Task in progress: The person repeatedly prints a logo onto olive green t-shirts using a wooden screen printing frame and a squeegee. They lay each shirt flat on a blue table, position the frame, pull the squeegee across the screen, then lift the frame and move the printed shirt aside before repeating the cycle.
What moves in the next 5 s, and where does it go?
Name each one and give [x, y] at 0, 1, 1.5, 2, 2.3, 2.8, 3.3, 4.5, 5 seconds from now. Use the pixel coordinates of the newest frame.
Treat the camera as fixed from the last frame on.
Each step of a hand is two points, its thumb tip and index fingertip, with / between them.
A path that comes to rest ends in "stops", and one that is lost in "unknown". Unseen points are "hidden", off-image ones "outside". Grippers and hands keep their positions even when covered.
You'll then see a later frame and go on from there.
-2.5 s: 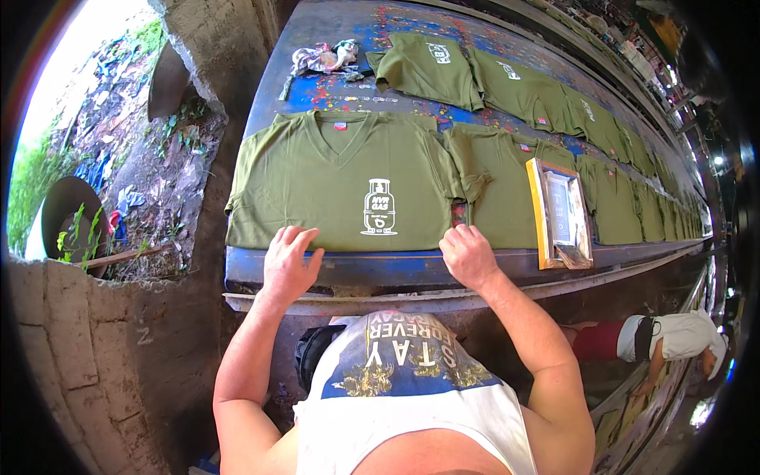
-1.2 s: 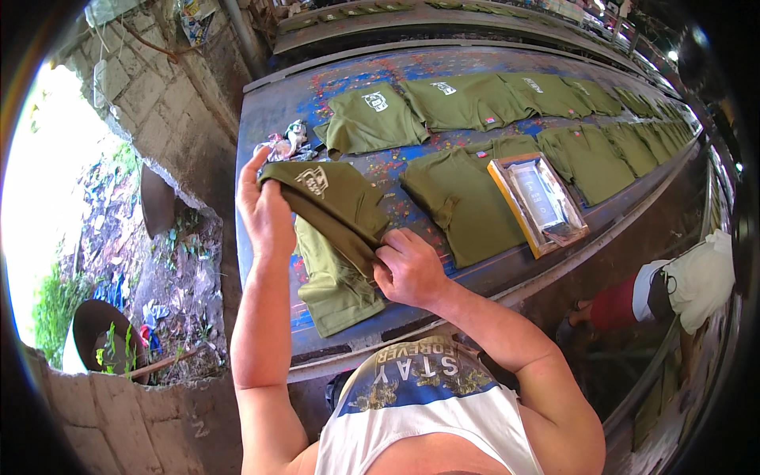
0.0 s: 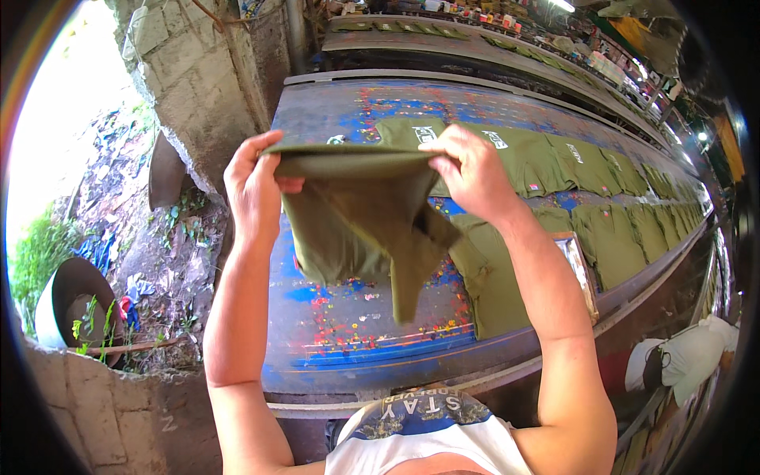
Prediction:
olive green t-shirt: [362, 208] [353, 192] stops
wooden screen printing frame: [576, 271] [576, 271] [576, 271] [576, 271] [576, 271] [576, 271] [562, 283] stops
small wooden-handled squeegee: [576, 316] [576, 316] [576, 316] [576, 316] [576, 316] [576, 316] [573, 313] [561, 276] [568, 284]
left hand: [271, 150]/[280, 135] [311, 247]/[293, 221] [497, 456]/[515, 447] outside [491, 366]/[511, 378] [524, 291]/[534, 271] [519, 309]/[531, 291] [527, 314]/[529, 301] [528, 312]/[530, 300]
right hand: [437, 156]/[424, 144] [408, 235]/[400, 231] [437, 335]/[428, 334] [473, 384]/[465, 382] [481, 383]/[483, 380] [570, 344]/[580, 339] [577, 320]/[572, 312] [570, 272]/[563, 273] [575, 278]/[569, 276]

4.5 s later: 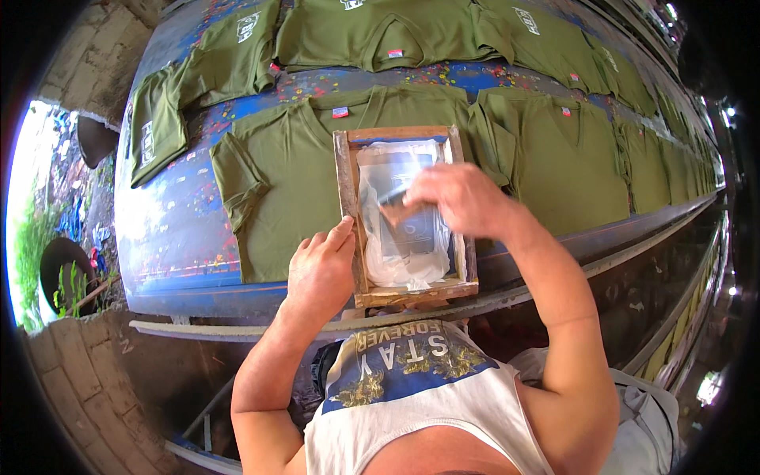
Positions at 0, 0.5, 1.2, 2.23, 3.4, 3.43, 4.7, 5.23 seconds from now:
wooden screen printing frame: [405, 215] [405, 214] [400, 211] [403, 214] [401, 211] [401, 211] [512, 195] [522, 194]
small wooden-handled squeegee: [404, 205] [419, 224] [416, 291] [418, 252] [396, 276] [405, 287] stops
left hand: [341, 258]/[349, 237] [339, 255]/[350, 236] [342, 258]/[348, 237] [341, 246]/[349, 235] [357, 242]/[356, 213] [357, 243]/[357, 215] [450, 250]/[452, 236] [456, 242]/[459, 233]
right hand: [441, 199]/[417, 200] [449, 211]/[430, 206] [436, 293]/[422, 288] [445, 241]/[422, 236] [429, 303]/[423, 281] [435, 296]/[432, 273] [545, 228]/[534, 196] [554, 230]/[548, 198]

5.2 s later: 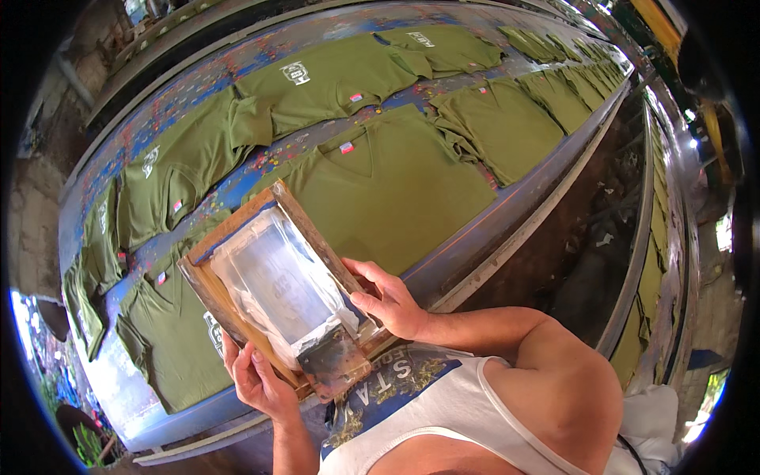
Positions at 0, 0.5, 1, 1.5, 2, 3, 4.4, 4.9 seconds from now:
wooden screen printing frame: [285, 289] [403, 203] [532, 164] [533, 166] [533, 157] [533, 157] [519, 175] [515, 176]
olive green t-shirt: [374, 202] [374, 202] [374, 202] [374, 202] [367, 210] [374, 202] [348, 213] [348, 213]
left hand: [252, 353]/[254, 344] [368, 274]/[361, 255] [514, 188]/[524, 169] [521, 185]/[519, 165] [285, 195]/[281, 189] [280, 181]/[266, 163] [475, 197]/[445, 171] [486, 197]/[466, 180]
right hand: [350, 297]/[343, 260] [462, 220]/[450, 198] [572, 183]/[561, 179] [568, 180]/[559, 178] [510, 119]/[510, 117] [405, 117]/[403, 110] [574, 192]/[563, 190] [569, 196]/[558, 187]

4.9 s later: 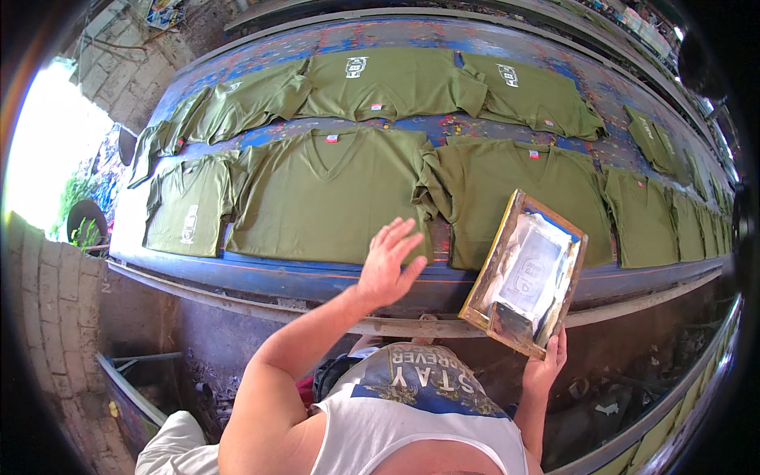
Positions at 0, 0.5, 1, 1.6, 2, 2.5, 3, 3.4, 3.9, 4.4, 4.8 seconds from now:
wooden screen printing frame: [526, 273] [423, 232] [392, 233] [378, 232] [373, 233] [371, 232] [375, 232] [375, 237] stops
small wooden-handled squeegee: [513, 325] [513, 325] [513, 325] [513, 325] [513, 325] [350, 286] [352, 282] [358, 279] [361, 184] [356, 267] [359, 218]
left hand: [425, 263]/[420, 234] [351, 256]/[343, 221] [333, 255]/[318, 218] [327, 249]/[326, 235] [326, 250]/[325, 239] [325, 249]/[322, 243] [325, 249]/[322, 247] [322, 246]/[321, 236] [320, 245]/[313, 216] stops
right hand: [556, 337]/[557, 318] [468, 308]/[481, 273] [428, 277]/[437, 257] [406, 270]/[421, 244] [406, 270]/[420, 245] [368, 306]/[358, 283] [370, 289]/[354, 271] [366, 291]/[353, 270] [383, 194]/[364, 176] [367, 267]/[350, 252] [384, 215]/[366, 208]

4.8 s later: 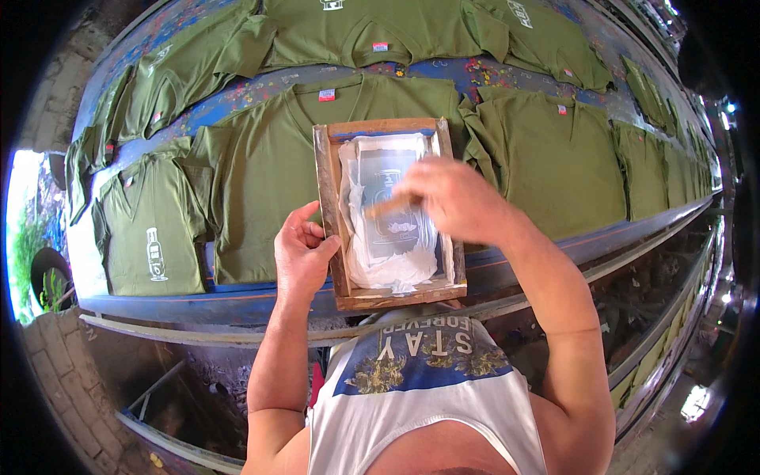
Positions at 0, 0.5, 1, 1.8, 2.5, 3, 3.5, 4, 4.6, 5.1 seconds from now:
wooden screen printing frame: [391, 211] [394, 212] [392, 208] [389, 210] [390, 211] [388, 212] [383, 209] [390, 215] [383, 207] [541, 196]
small wooden-handled squeegee: [393, 205] [396, 267] [390, 148] [388, 147] [393, 178] [394, 252] [392, 286] [658, 255] stops
left hand: [338, 238]/[318, 205] [342, 239]/[325, 206] [339, 236]/[322, 207] [332, 236]/[315, 211] [336, 239]/[321, 212] [335, 240]/[320, 213] [326, 234]/[307, 207] [325, 242]/[319, 213] [329, 259]/[324, 245] [499, 240]/[505, 216]
right hand: [429, 201]/[404, 194] [424, 278]/[402, 266] [422, 158]/[397, 146] [417, 164]/[398, 151] [427, 180]/[406, 169] [423, 257]/[406, 248] [422, 323]/[412, 305] [465, 295]/[464, 284] [455, 271]/[455, 230] [583, 241]/[578, 222]

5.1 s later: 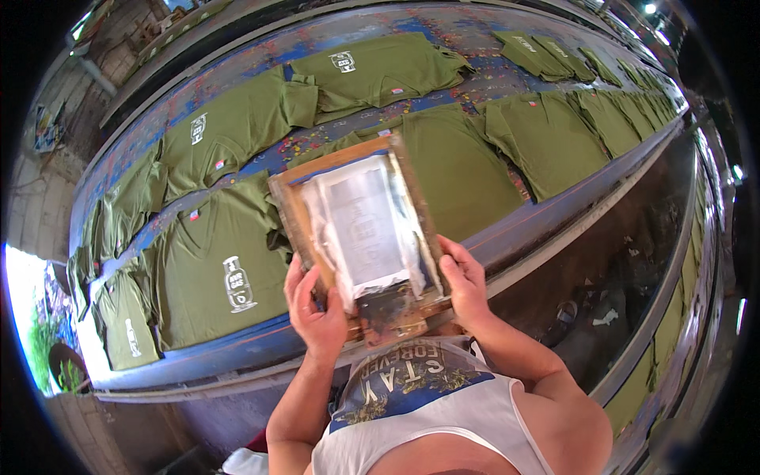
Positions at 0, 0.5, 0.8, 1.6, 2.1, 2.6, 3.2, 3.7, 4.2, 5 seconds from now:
wooden screen printing frame: [360, 235] [471, 211] [449, 208] [440, 206] [440, 206] [440, 207] [443, 214] [444, 216] [454, 200] [454, 200]
small wooden-handled squeegee: [391, 313] [391, 313] [391, 313] [391, 313] [391, 313] [467, 247] [453, 204] [449, 198] [471, 252] [482, 246]
left hand: [332, 288]/[317, 268] [449, 246]/[449, 232] [428, 242]/[428, 230] [421, 238]/[419, 231] [419, 239]/[417, 236] [420, 237]/[410, 225] [415, 238]/[386, 216] [416, 241]/[386, 220] [428, 218]/[414, 200] [587, 352]/[620, 349]
right hand: [441, 259]/[434, 240] [528, 226]/[520, 213] [506, 220]/[501, 204] [495, 222]/[494, 200] [498, 231]/[499, 202] [490, 254]/[474, 242] [473, 211]/[456, 200] [467, 200]/[449, 194] [488, 272]/[475, 254] [489, 280]/[486, 277]

